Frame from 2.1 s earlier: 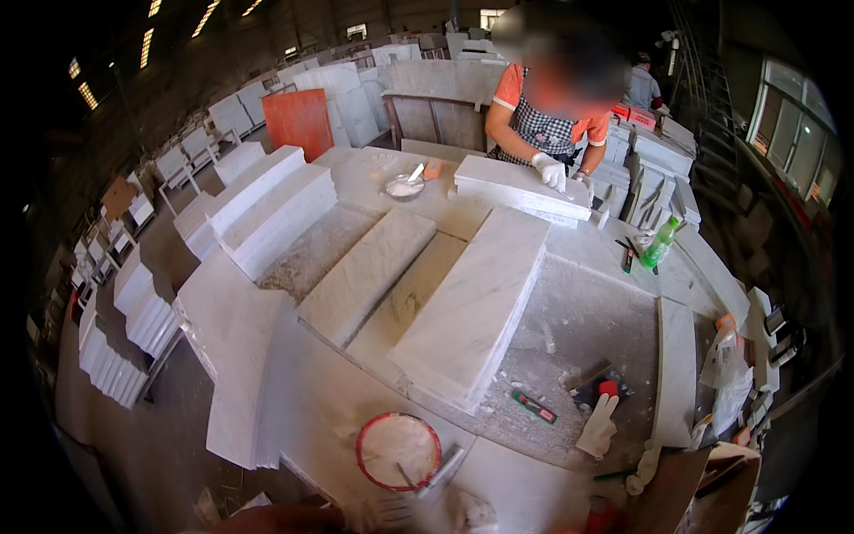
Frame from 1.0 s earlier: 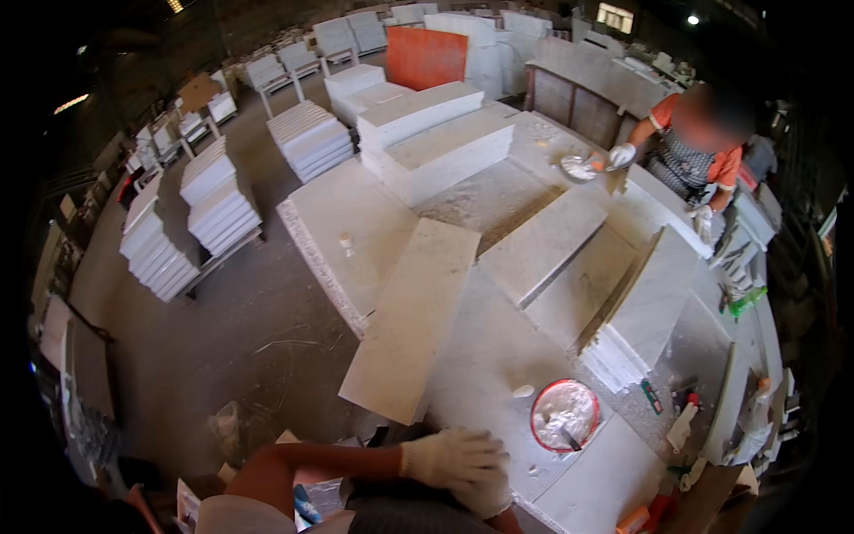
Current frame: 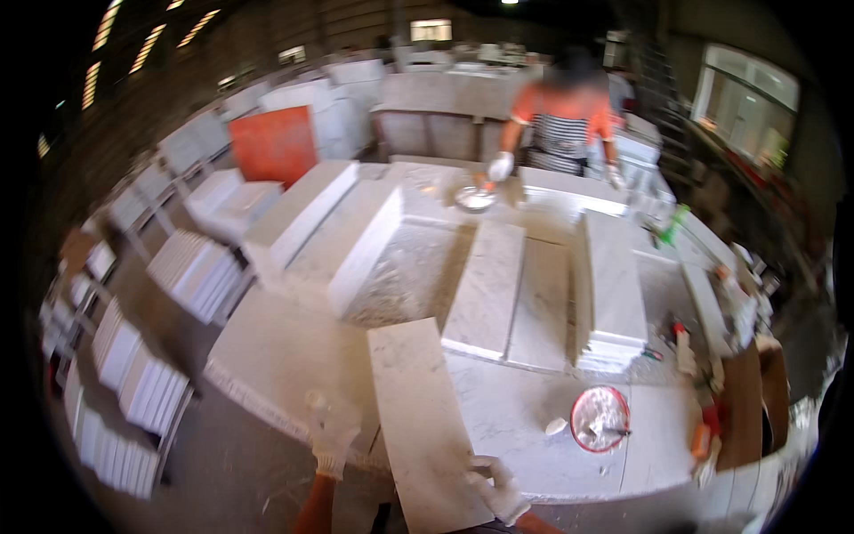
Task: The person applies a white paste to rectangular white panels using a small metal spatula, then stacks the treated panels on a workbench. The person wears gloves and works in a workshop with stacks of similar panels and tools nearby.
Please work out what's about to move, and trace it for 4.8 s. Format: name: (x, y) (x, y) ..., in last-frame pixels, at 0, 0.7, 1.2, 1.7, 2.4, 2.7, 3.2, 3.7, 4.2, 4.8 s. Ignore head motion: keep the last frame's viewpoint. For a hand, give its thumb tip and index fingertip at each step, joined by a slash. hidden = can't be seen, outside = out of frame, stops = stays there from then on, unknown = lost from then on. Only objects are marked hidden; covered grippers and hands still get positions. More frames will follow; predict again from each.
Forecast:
white marble panel: (424, 425) (427, 421) (428, 413) (429, 394) (437, 416) (425, 408) (427, 411) (423, 403) stops
clear plastic bottle: (324, 414) (247, 360) (237, 347) (230, 339) (223, 332) (218, 325) stops
left hand: (352, 424)/(323, 403) (340, 387)/(312, 362) (341, 336)/(319, 312) (267, 358)/(246, 343) (242, 347)/(229, 339) (262, 381)/(263, 374) (397, 461)/(396, 471) (405, 459)/(407, 460) (407, 462)/(409, 466) (414, 458)/(418, 455)
right hand: (469, 476)/(475, 462) (461, 468)/(478, 454) (460, 473)/(476, 457) (469, 458)/(484, 443) (490, 473)/(505, 465) (484, 472)/(494, 465) (471, 473)/(483, 473) (461, 447)/(470, 446) (456, 453)/(462, 455) (455, 451)/(463, 456)

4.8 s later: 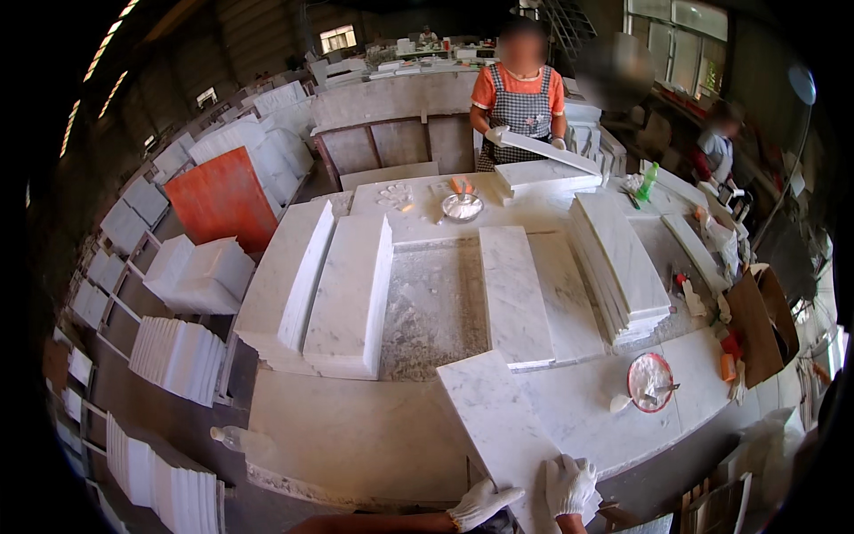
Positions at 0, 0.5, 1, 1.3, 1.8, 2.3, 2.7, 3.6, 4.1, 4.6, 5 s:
white marble panel: (504, 434) (497, 413) (416, 343) (381, 306) (365, 290) (365, 287) (365, 291) (362, 287) (363, 287) (357, 281) (350, 289)
left hand: (520, 488)/(514, 482) (477, 456)/(476, 455) (327, 374)/(365, 368) (337, 384)/(344, 379) (329, 338)/(317, 344) (334, 341)/(329, 339) (332, 342)/(332, 340) (321, 350)/(306, 337) (320, 346)/(313, 338) (319, 351)/(309, 337) (466, 502)/(469, 496)
right hand: (552, 465)/(559, 466) (532, 434)/(532, 415) (430, 346)/(428, 348) (388, 296)/(387, 299) (377, 273)/(378, 277) (373, 270)/(377, 274) (373, 274)/(393, 287) (390, 337)/(402, 327) (366, 344)/(386, 327) (372, 355)/(391, 338) (541, 447)/(559, 430)

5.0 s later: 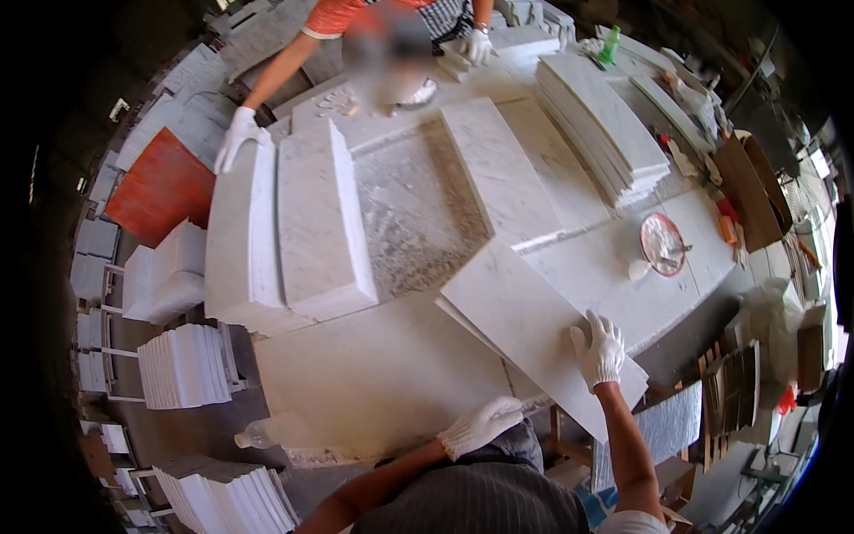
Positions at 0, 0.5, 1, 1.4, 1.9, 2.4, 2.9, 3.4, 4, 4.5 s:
white marble panel: (531, 331) (525, 339) (539, 336) (510, 309) (367, 232) (338, 207) (333, 208) (326, 212) (320, 221) (318, 217)
left hand: (516, 414)/(515, 405) (551, 397)/(553, 397) (563, 393)/(556, 396) (511, 369)/(511, 366) (350, 345)/(337, 321) (301, 282)/(300, 271) (294, 270)/(296, 275) (295, 267)/(296, 262) (299, 307)/(284, 298) (303, 304)/(286, 293)
right hand: (575, 333)/(588, 311) (580, 352)/(587, 339) (580, 348)/(582, 339) (545, 301)/(535, 305) (367, 192)/(365, 204) (345, 170)/(352, 181) (342, 166)/(353, 183) (341, 235)/(352, 251) (345, 239)/(372, 242) (354, 279)/(368, 253)

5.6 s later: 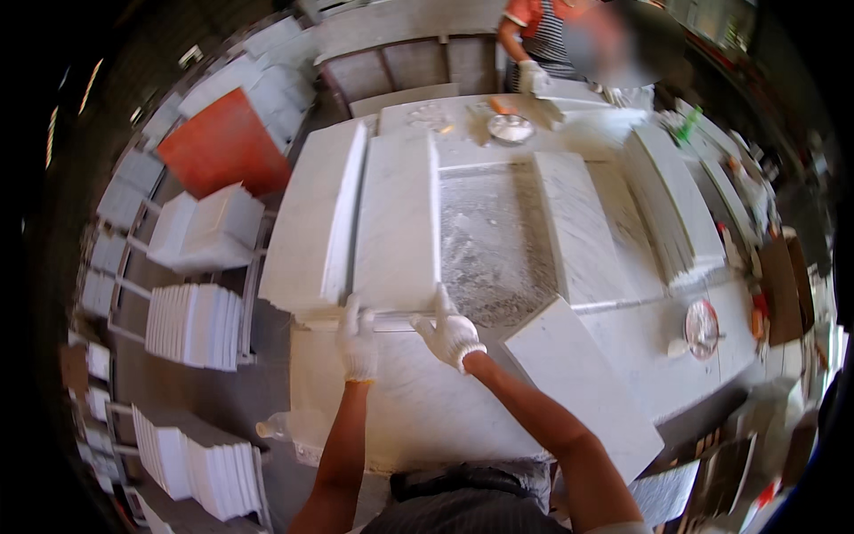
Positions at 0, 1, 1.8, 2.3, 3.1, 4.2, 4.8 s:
white marble panel: (584, 380) (564, 390) (563, 374) (467, 276) (398, 217) (393, 223) (393, 216)
left hand: (366, 315)/(352, 299) (568, 426)/(562, 427) (574, 403)/(567, 413) (424, 325)/(433, 311) (364, 284)/(370, 274) (362, 310)/(343, 296) (361, 305)/(349, 290)
right hand: (413, 320)/(440, 288) (607, 401)/(613, 392) (611, 401)/(615, 381) (517, 294)/(504, 293) (433, 214)/(429, 222) (422, 244)/(444, 257) (413, 306)/(446, 278)

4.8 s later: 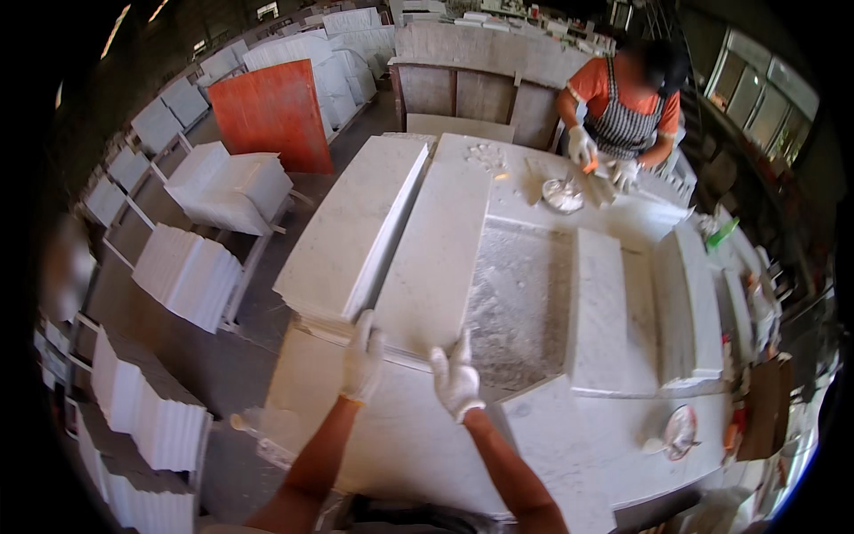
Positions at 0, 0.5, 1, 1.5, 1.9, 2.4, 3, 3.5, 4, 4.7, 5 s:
white marble panel: (560, 447) (560, 447) (542, 452) (538, 467) (542, 452) (486, 329) (443, 265) (443, 262) (437, 266) (430, 262) (433, 258)
left hand: (376, 331)/(367, 312) (429, 412)/(415, 391) (543, 519)/(533, 527) (543, 519)/(537, 521) (533, 495)/(527, 495) (428, 429)/(428, 409) (387, 313)/(391, 320) (388, 306)/(392, 312) (379, 333)/(368, 314) (389, 348)/(371, 316) (391, 351)/(370, 318)
right hand: (430, 350)/(467, 330) (539, 438)/(564, 411) (586, 488)/(600, 475) (578, 496)/(581, 490) (574, 476)/(558, 471) (525, 338)/(511, 331) (471, 252)/(467, 260) (466, 257)/(464, 266) (455, 304)/(458, 325) (480, 269)/(492, 266) (423, 363)/(441, 321)

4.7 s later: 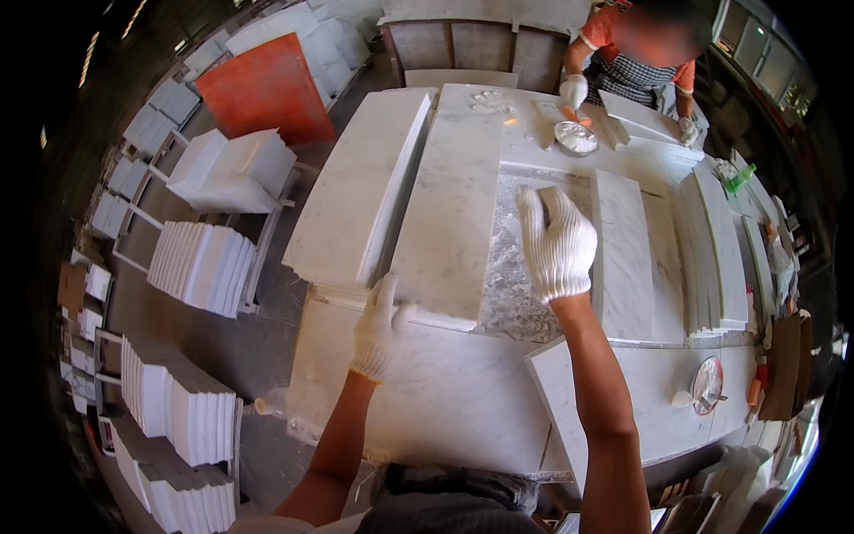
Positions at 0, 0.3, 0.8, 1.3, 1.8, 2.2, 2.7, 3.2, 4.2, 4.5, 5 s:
white marble panel: (450, 214) (458, 206) (463, 200) (454, 204) (448, 203) (453, 199) (450, 199) (448, 200) (456, 201) (460, 210) (460, 210)
left hand: (414, 308)/(392, 276) (415, 311)/(391, 277) (416, 309)/(394, 275) (444, 167)/(420, 140) (432, 145)/(420, 137) (432, 141)/(431, 139) (440, 134)/(439, 133) (435, 136)/(428, 133) (422, 178)/(402, 166) (473, 203)/(462, 185) (526, 319)/(530, 295)
right hand: (506, 216)/(518, 212) (450, 321)/(466, 275) (454, 313)/(468, 271) (496, 175)/(509, 168) (481, 156)/(493, 150) (481, 155)/(497, 151) (490, 138)/(497, 136) (489, 143)/(498, 141) (475, 227)/(490, 207) (535, 346)/(529, 323) (613, 438)/(628, 424)

